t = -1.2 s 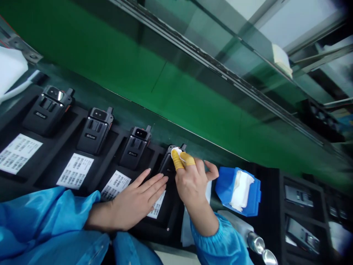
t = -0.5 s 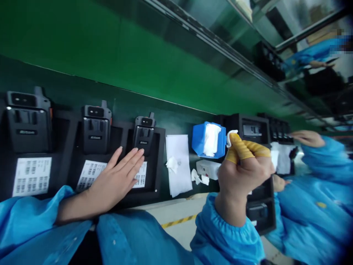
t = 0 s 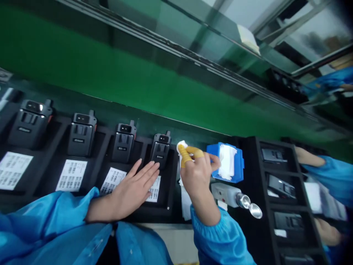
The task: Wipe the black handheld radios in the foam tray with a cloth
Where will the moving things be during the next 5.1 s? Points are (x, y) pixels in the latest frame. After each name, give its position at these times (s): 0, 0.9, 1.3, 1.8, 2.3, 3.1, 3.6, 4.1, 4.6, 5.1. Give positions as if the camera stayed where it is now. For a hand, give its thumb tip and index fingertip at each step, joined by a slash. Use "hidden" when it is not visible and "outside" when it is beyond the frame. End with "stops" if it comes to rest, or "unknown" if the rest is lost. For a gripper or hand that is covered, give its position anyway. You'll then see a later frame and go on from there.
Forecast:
small white wiping cloth: (181, 146) (168, 136) (164, 135) (171, 138) (176, 140) (173, 142) (176, 140) (162, 157) (159, 157) (177, 161)
right hand: (190, 160)/(183, 160) (174, 148)/(168, 153) (171, 146)/(165, 151) (176, 149)/(170, 147) (183, 151)/(177, 157) (178, 153)/(172, 156) (183, 151)/(177, 156) (168, 168)/(163, 168) (165, 169)/(161, 171) (182, 173)/(176, 178)

